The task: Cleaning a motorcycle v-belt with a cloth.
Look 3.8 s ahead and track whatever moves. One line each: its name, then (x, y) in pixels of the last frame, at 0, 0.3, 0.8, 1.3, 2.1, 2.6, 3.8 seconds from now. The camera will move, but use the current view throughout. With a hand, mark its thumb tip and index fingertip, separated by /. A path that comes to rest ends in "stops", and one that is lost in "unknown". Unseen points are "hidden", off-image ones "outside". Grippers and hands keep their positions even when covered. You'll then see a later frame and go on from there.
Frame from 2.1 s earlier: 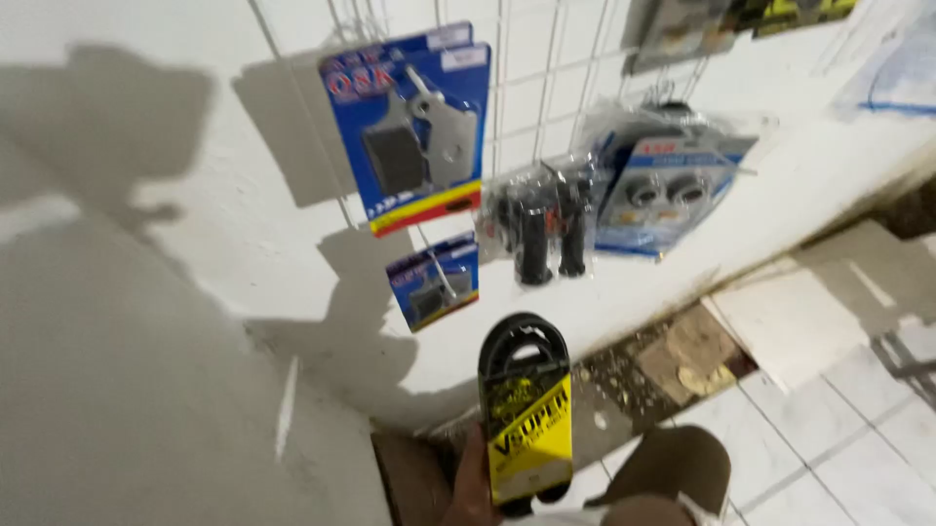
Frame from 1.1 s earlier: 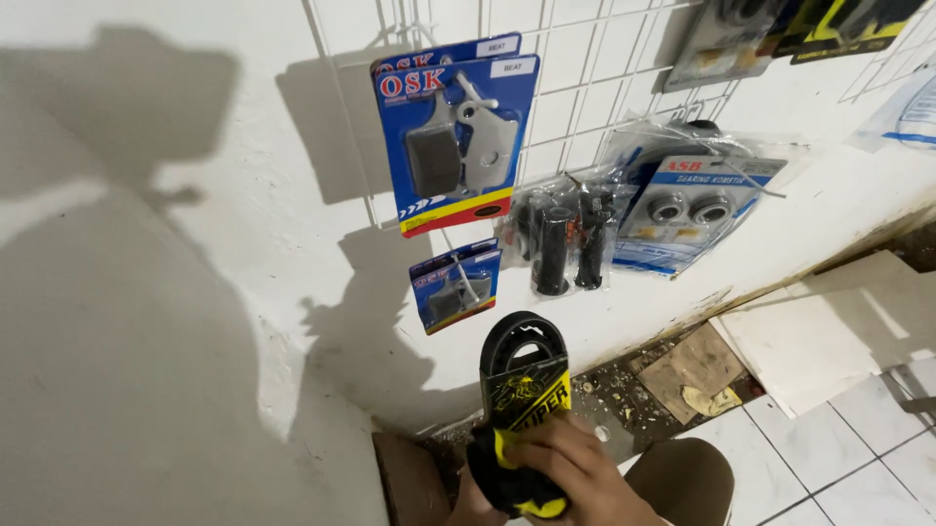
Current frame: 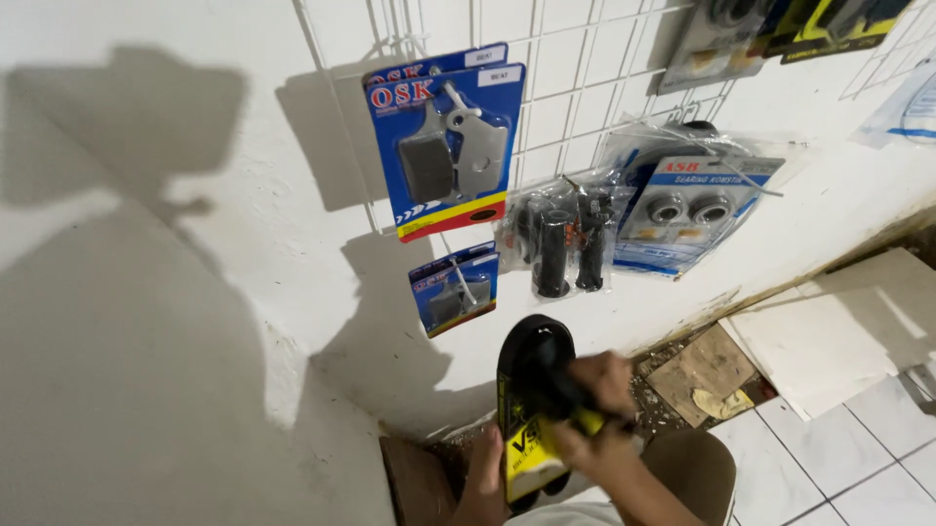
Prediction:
black v-belt in yellow and black sleeve: (534, 416) (512, 387) (511, 384) (513, 396) (520, 401) (516, 409) (536, 397)
black and yellow cloth: (557, 396) (518, 443) (511, 447) (505, 469) (584, 388) (577, 384) (544, 465)
left hand: (486, 426)/(521, 417) (473, 421)/(510, 408) (458, 417)/(502, 401) (462, 419)/(501, 406) (476, 416)/(519, 404) (472, 422)/(515, 408) (493, 420)/(522, 406)
right hand: (537, 429)/(566, 385) (526, 440)/(542, 399) (523, 452)/(532, 415) (523, 478)/(525, 427) (568, 415)/(587, 373) (567, 427)/(582, 375) (565, 472)/(553, 423)

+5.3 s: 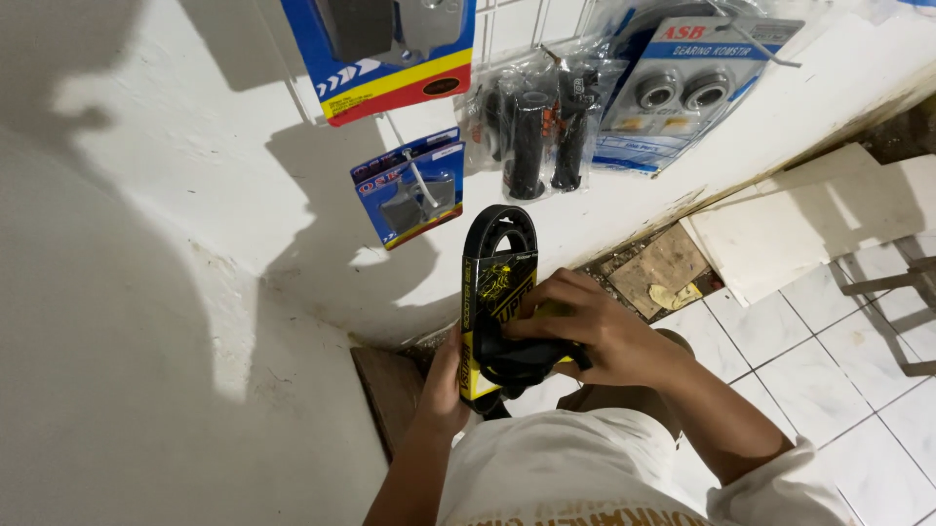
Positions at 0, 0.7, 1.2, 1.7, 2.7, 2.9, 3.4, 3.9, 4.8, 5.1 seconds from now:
black v-belt in yellow and black sleeve: (499, 304) (508, 314) (490, 307) (496, 313) (506, 319) (513, 322) (512, 322) (510, 325) (486, 316) (488, 321)
black and yellow cloth: (524, 357) (508, 405) (512, 399) (518, 427) (533, 412) (525, 382) (531, 373) (539, 341) (507, 393) (524, 397)
left hand: (451, 333)/(487, 316) (460, 346)/(505, 332) (447, 340)/(484, 327) (455, 337)/(493, 327) (458, 340)/(501, 330) (464, 346)/(500, 334) (465, 355)/(499, 340) (461, 353)/(497, 341) (445, 344)/(480, 330) (450, 346)/(485, 336)
right hand: (554, 370)/(515, 333) (516, 413)/(504, 377) (537, 416)/(505, 370) (537, 425)/(501, 393) (549, 432)/(515, 407) (531, 403)/(514, 360) (541, 399)/(522, 354) (543, 387)/(529, 339) (529, 397)/(503, 362) (541, 404)/(515, 375)

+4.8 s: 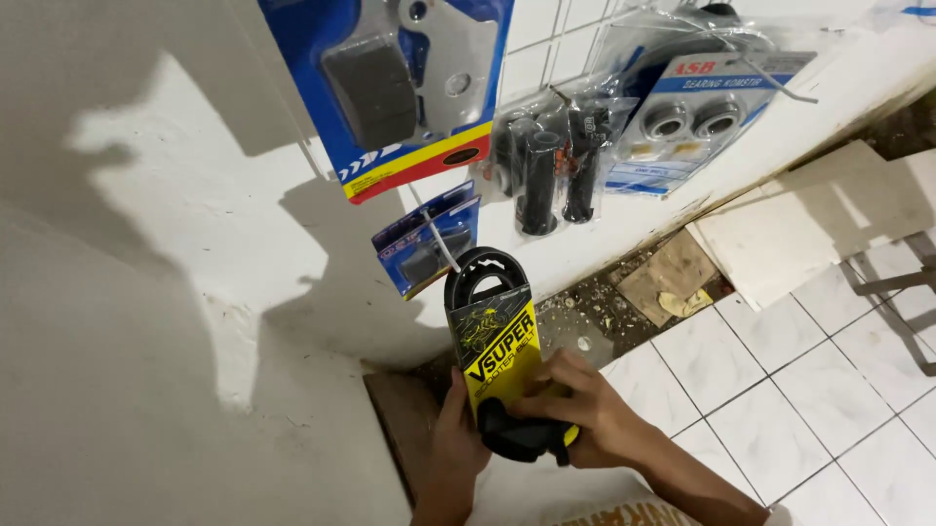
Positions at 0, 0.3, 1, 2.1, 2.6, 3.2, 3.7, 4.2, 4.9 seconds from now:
black v-belt in yellow and black sleeve: (497, 346) (499, 350) (487, 353) (529, 414) (572, 464) (575, 481) (543, 415) (550, 402) (544, 383)
black and yellow cloth: (525, 432) (543, 434) (569, 441) (649, 418) (703, 416) (596, 388) (701, 425) (654, 360) (630, 359)
left hand: (457, 376)/(491, 360) (462, 378)/(497, 365) (460, 378)/(479, 358) (505, 399)/(510, 365) (543, 436)/(554, 400) (546, 441)/(551, 415) (522, 401)/(533, 388) (516, 386)/(537, 384) (515, 380)/(533, 375)
right hand: (548, 435)/(520, 401) (560, 440)/(532, 412) (571, 436)/(555, 400) (656, 430)/(641, 379) (708, 431)/(676, 378) (609, 379)/(579, 354) (692, 447)/(666, 387) (632, 401)/(649, 347) (619, 397)/(619, 344)

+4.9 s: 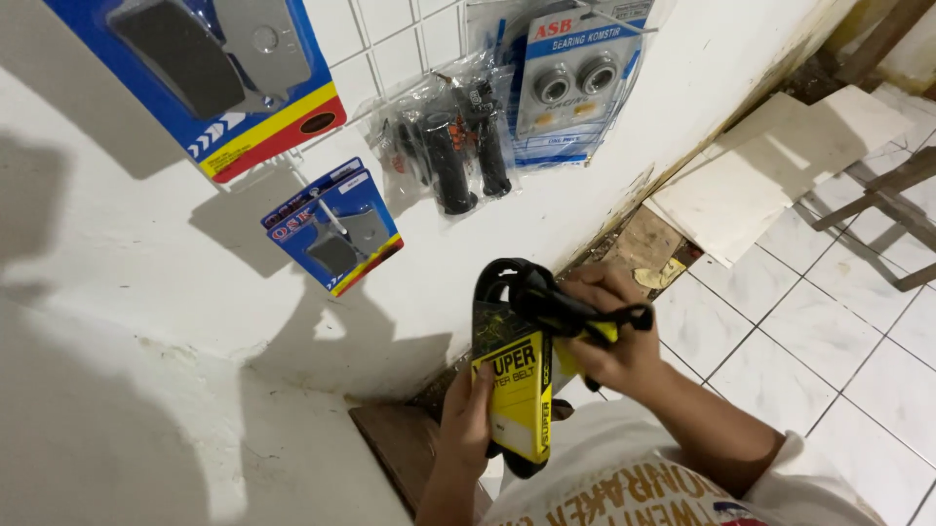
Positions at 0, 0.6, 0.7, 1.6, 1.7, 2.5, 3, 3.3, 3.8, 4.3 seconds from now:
black v-belt in yellow and black sleeve: (513, 365) (504, 351) (488, 338) (511, 356) (509, 325) (515, 360) (523, 358) (518, 356) (502, 355) (512, 335)
black and yellow cloth: (567, 316) (543, 325) (533, 384) (532, 302) (497, 389) (512, 306) (542, 284) (561, 293) (556, 319) (483, 416)
left hand: (483, 368)/(503, 361) (481, 386)/(467, 360) (468, 382)/(463, 359) (513, 387)/(497, 376) (511, 389)/(494, 374) (518, 384)/(497, 375) (520, 386)/(502, 377) (517, 388)/(501, 373) (495, 384)/(480, 371) (510, 396)/(497, 379)
right hand: (565, 353)/(555, 304) (548, 348)/(544, 299) (537, 382)/(532, 339) (524, 334)/(532, 295) (513, 366)/(510, 325) (511, 330)/(517, 282) (538, 302)/(544, 261) (559, 303)/(570, 263) (553, 333)/(557, 290) (497, 402)/(491, 354)

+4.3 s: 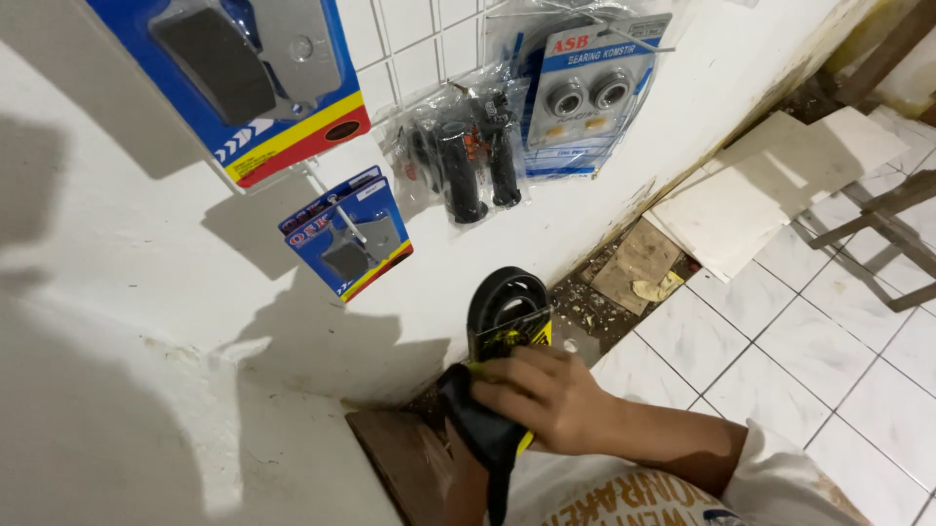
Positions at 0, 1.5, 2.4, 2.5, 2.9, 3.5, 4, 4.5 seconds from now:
black v-belt in yellow and black sleeve: (512, 342) (493, 348) (499, 343) (499, 344) (516, 355) (509, 343) (519, 365) (507, 359)
black and yellow cloth: (484, 424) (528, 375) (514, 374) (497, 423) (519, 365) (505, 367) (543, 304) (530, 341)
left hand: (508, 403)/(495, 386) (451, 392)/(448, 371) (462, 393)/(470, 359) (463, 391)/(470, 357) (475, 393)/(483, 367) (494, 406)/(486, 374) (483, 394)/(511, 374) (475, 396)/(495, 378)
right hand: (498, 409)/(493, 361) (527, 392)/(514, 362) (517, 382)/(517, 331) (506, 420)/(495, 377) (525, 364)/(521, 324) (514, 393)/(506, 333) (525, 351)/(523, 303) (521, 392)/(510, 349)

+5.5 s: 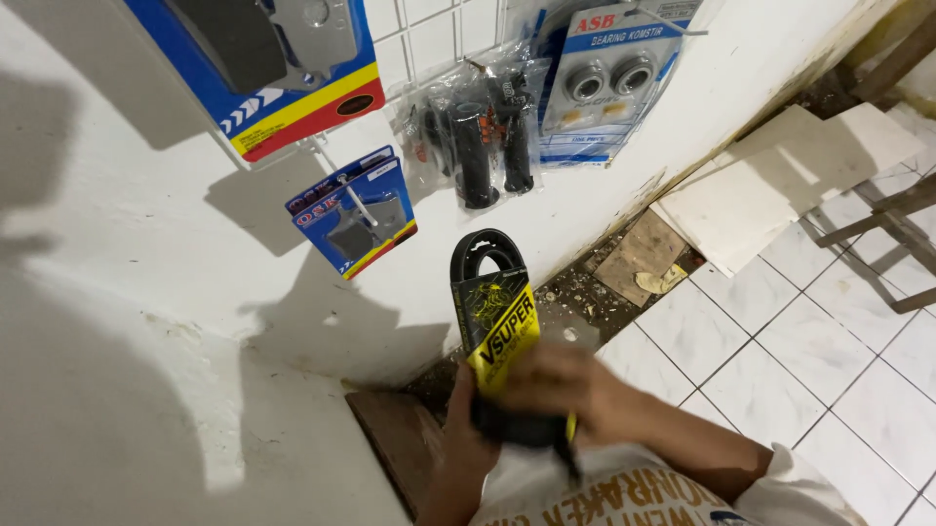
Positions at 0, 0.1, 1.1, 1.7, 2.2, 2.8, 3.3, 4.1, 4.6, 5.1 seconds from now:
black and yellow cloth: (524, 424) (541, 438) (549, 411) (542, 358) (528, 374) (520, 447) (521, 441) (547, 396) stops
left hand: (495, 387)/(478, 354) (466, 372)/(486, 350) (490, 389)/(465, 348) (509, 396)/(470, 350) (507, 394)/(468, 352) (463, 373)/(474, 345) (478, 378)/(480, 349) (480, 384)/(466, 350) (489, 393)/(468, 349) (448, 374)/(472, 350)
right hand: (536, 404)/(517, 366) (555, 442)/(519, 412) (559, 430)/(526, 400) (549, 390)/(522, 357) (539, 391)/(516, 355) (531, 419)/(512, 377) (526, 418)/(503, 381) (550, 415)/(521, 385) (545, 420)/(519, 390) (550, 419)/(524, 392)

